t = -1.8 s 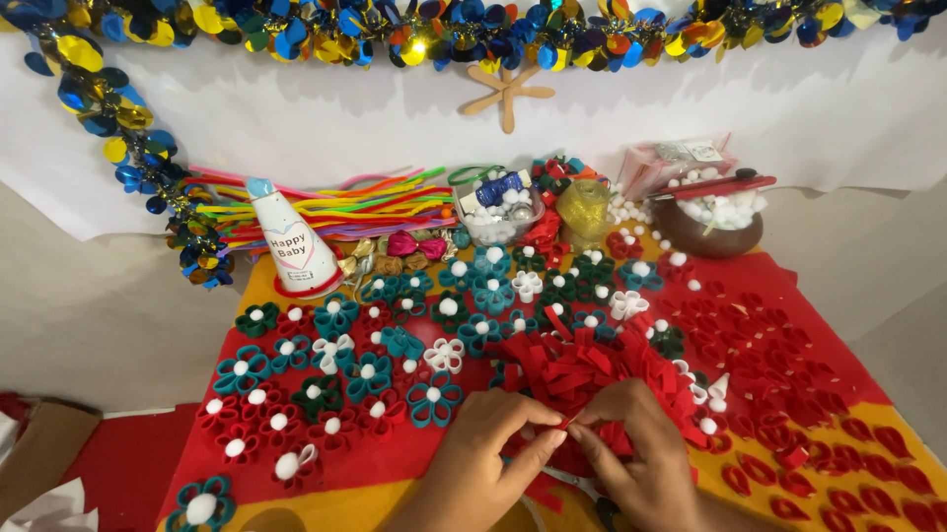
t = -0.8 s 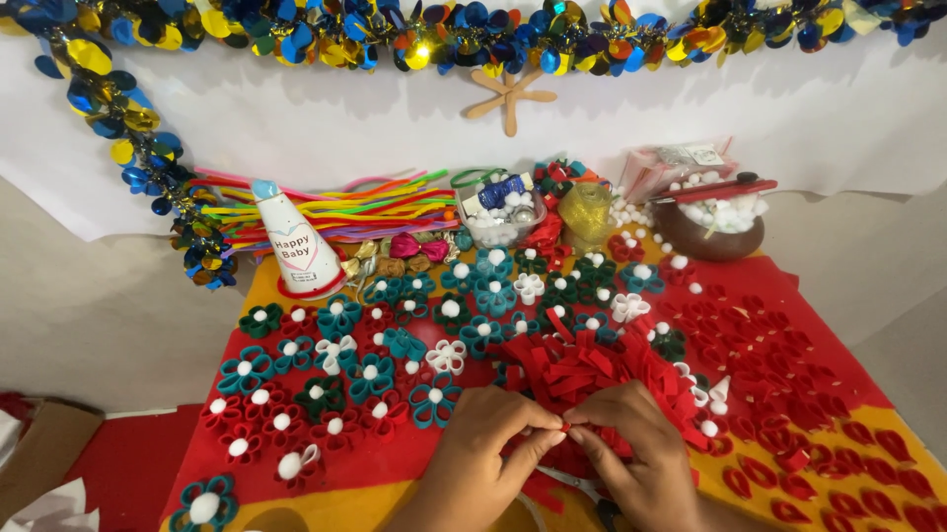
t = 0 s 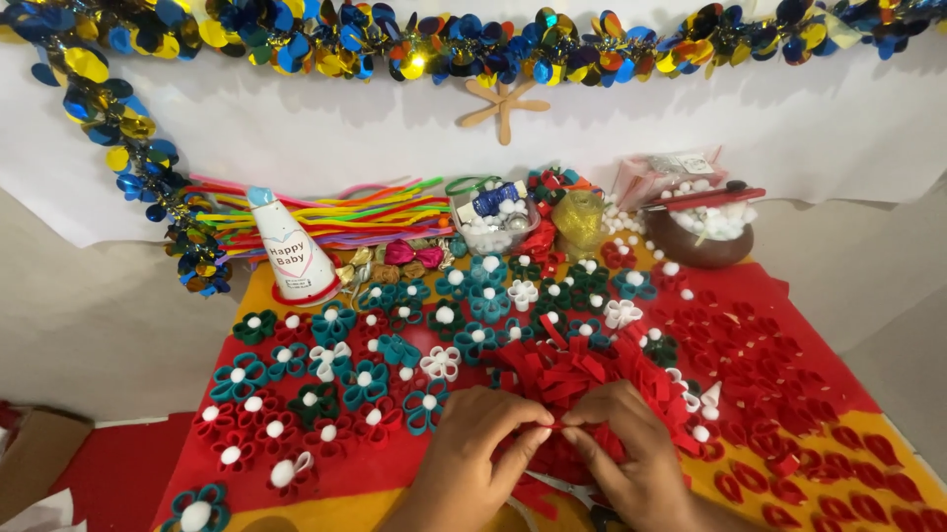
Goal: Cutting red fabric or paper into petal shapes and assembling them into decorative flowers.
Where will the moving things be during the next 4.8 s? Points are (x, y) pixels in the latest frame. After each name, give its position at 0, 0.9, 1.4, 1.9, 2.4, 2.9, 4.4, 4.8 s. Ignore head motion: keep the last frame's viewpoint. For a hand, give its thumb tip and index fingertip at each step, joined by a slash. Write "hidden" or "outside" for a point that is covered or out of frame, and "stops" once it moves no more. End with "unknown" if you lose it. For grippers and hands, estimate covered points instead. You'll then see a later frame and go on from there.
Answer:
black-handled scissors: (583, 497) (583, 497) (583, 497) (583, 497) (583, 497) (583, 497) (622, 441) (639, 472)
roll of yellow tape: (503, 522) (503, 522) (503, 522) hidden hidden hidden (553, 486) (546, 461)
red felt petal strip: (556, 426) (564, 417) (562, 420) (754, 322) (751, 359) hidden hidden hidden
left hand: (543, 437)/(543, 426) (536, 425)/(543, 407) (529, 414)/(528, 384) (550, 433)/(555, 398) (550, 467)/(553, 423) (551, 491)/(550, 486) (548, 509)/(576, 458) (564, 490)/(560, 422)
right hand: (569, 438)/(571, 425) (577, 432)/(582, 422) (578, 433)/(576, 419) (781, 338)/(776, 333) (754, 370)/(753, 366) (717, 375)/(709, 360) (594, 473)/(601, 476) (610, 497)/(616, 486)

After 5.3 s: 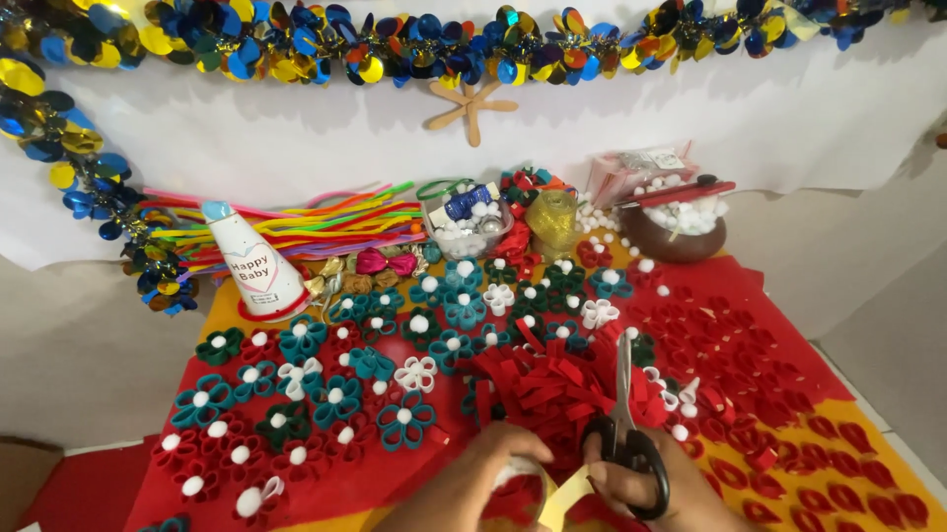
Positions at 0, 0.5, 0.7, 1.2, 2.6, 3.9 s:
black-handled scissors: (621, 423) (614, 416) (600, 423) (589, 479) (594, 483) (560, 447)
roll of yellow tape: (525, 495) (499, 494) (486, 491) (472, 480) (478, 488) outside
small snippet of yellow tape: hidden hidden hidden hidden (537, 444) (507, 449)
left hand: (533, 520)/(538, 450) (513, 524)/(543, 471) (503, 515)/(534, 464) (483, 514)/(512, 421) (495, 524)/(518, 412) (501, 478)/(510, 443)
right hand: (599, 473)/(596, 476) (586, 465)/(570, 446) (607, 454)/(561, 448) (609, 521)/outside (589, 518)/(589, 523) (588, 479)/(583, 422)

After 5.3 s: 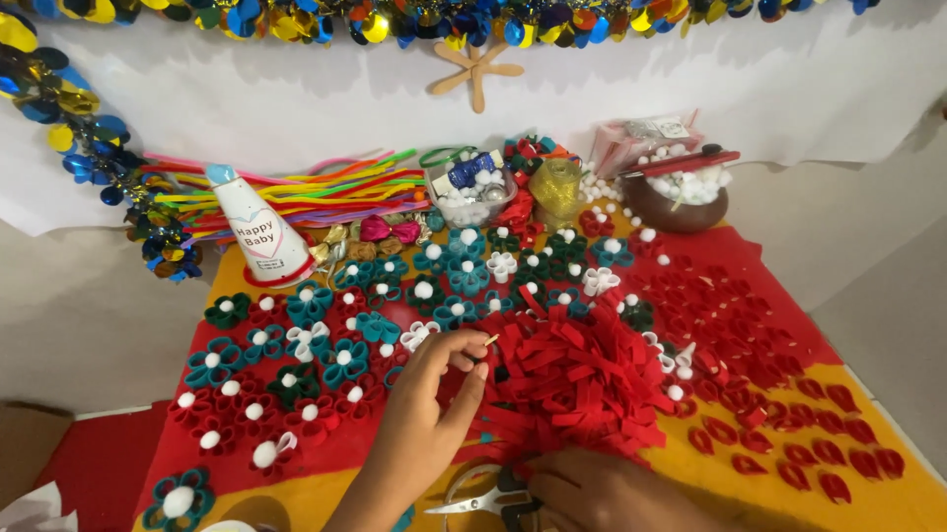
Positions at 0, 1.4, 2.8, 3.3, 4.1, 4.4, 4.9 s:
small snippet of yellow tape: (491, 340) (524, 371) (553, 386) (563, 385) (565, 368) (565, 370) (565, 378)
left hand: (485, 376)/(484, 344) (527, 431)/(518, 368) (535, 444)/(545, 386) (528, 440)/(532, 358) (536, 443)/(538, 412) (537, 444)/(539, 418) (536, 444)/(541, 423)
right hand: (547, 517)/(531, 492) (558, 437)/(556, 430) (570, 417)/(566, 388) (575, 417)/(574, 386) (563, 440)/(580, 369) (565, 439)/(580, 372) (562, 444)/(580, 379)

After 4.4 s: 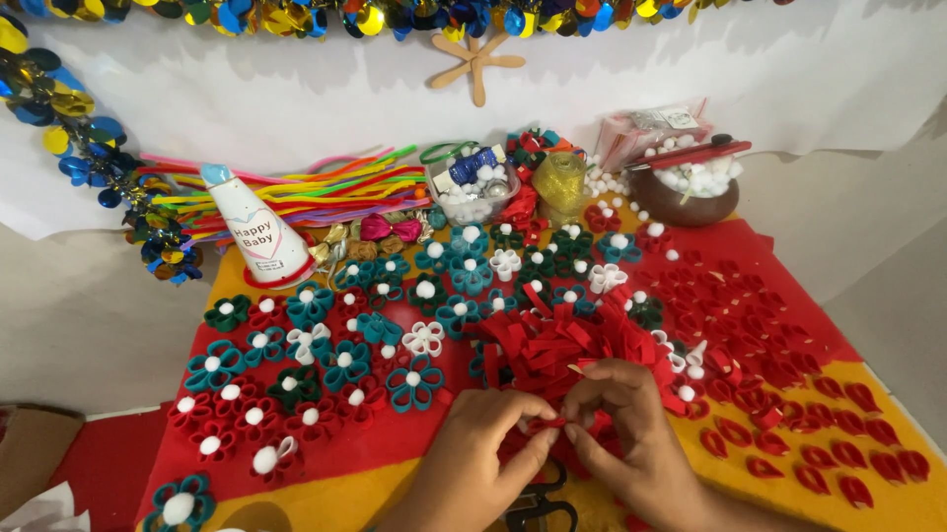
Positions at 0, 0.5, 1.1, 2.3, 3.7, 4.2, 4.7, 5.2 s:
red felt petal strip: (556, 423) (558, 425) (545, 419) (557, 425) (558, 423) (558, 429) (555, 431) (559, 402)
small snippet of yellow tape: (574, 368) (574, 376) (567, 421) (562, 422) hidden hidden hidden hidden
left hand: (547, 445)/(549, 419) (545, 446)/(551, 424) (544, 435)/(541, 420) (552, 443)/(548, 429) (552, 442)/(544, 430) (554, 442)/(541, 434) (554, 445)/(547, 431) (540, 426)/(538, 377)
right hand: (574, 439)/(589, 371) (572, 444)/(590, 378) (585, 425)/(580, 420) (571, 435)/(574, 420) (570, 436)/(564, 421) (569, 440)/(566, 422) (575, 439)/(572, 432) (579, 423)/(585, 410)

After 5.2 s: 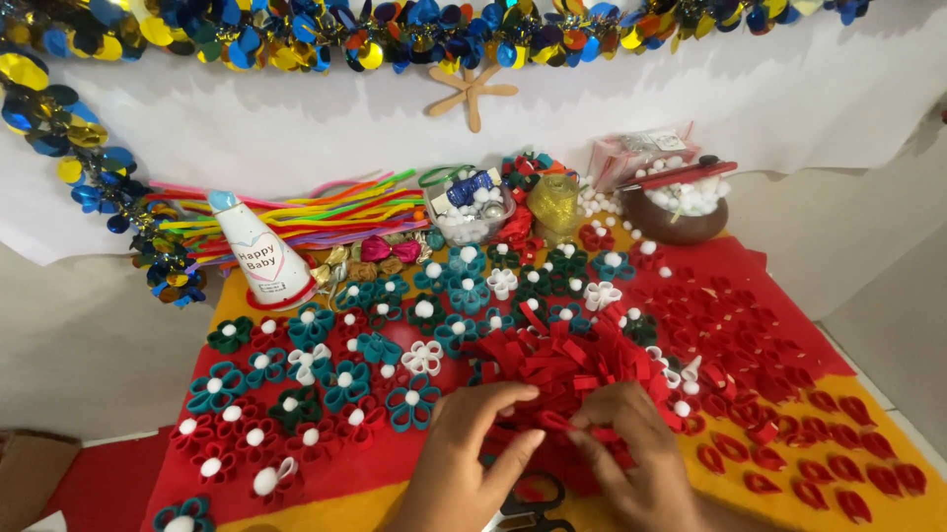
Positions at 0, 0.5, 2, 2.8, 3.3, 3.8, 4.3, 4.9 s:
black-handled scissors: (516, 511) (516, 511) (516, 511) (516, 511) (516, 511) (536, 499) (625, 408) (596, 428)
roll of yellow tape: hidden hidden hidden hidden hidden (486, 485) (534, 499) (520, 465)
red felt petal strip: (553, 421) (560, 412) (831, 329) (821, 336) hidden hidden hidden hidden
left hand: (535, 445)/(532, 395) (529, 437)/(538, 405) (528, 426)/(519, 385) (485, 422)/(481, 383) (531, 471)/(516, 394) (499, 485)/(463, 461) (529, 512)/(518, 441) (533, 480)/(523, 424)
right hand: (574, 442)/(579, 428) (578, 432)/(582, 418) (842, 336)/(829, 336) (814, 344)/(809, 347) (675, 477)/(654, 450) (562, 491)/(541, 471) (613, 429)/(584, 404) (580, 477)/(566, 407)

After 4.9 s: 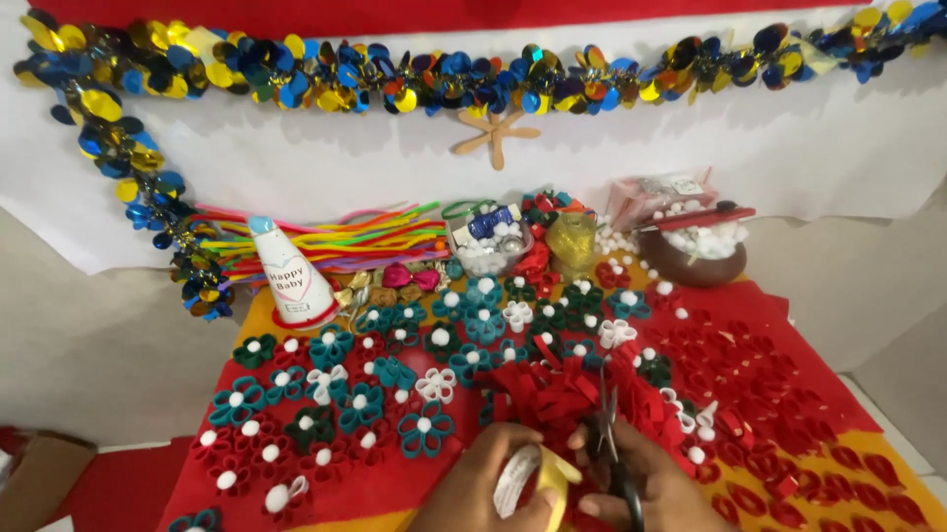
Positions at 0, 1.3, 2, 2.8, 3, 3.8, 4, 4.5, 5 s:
black-handled scissors: (608, 446) (598, 499) (596, 495) (598, 501) (596, 504) (606, 471) (603, 462) (547, 501) (543, 515)
roll of yellow tape: (531, 488) (489, 481) (488, 486) (489, 487) (492, 488) (491, 483) (490, 489) (489, 483) (509, 507)
left hand: (544, 503)/(537, 447) (500, 503)/(528, 428) (502, 514)/(531, 431) (503, 512)/(531, 431) (504, 513)/(531, 424) (497, 500)/(520, 437) (499, 501)/(520, 443) (502, 469)/(517, 439) (532, 496)/(533, 478)
right hand: (592, 507)/(580, 435) outside outside outside outside (622, 509)/(605, 517) (607, 499)/(585, 490) (578, 527)/(576, 487) (558, 515)/(574, 498)

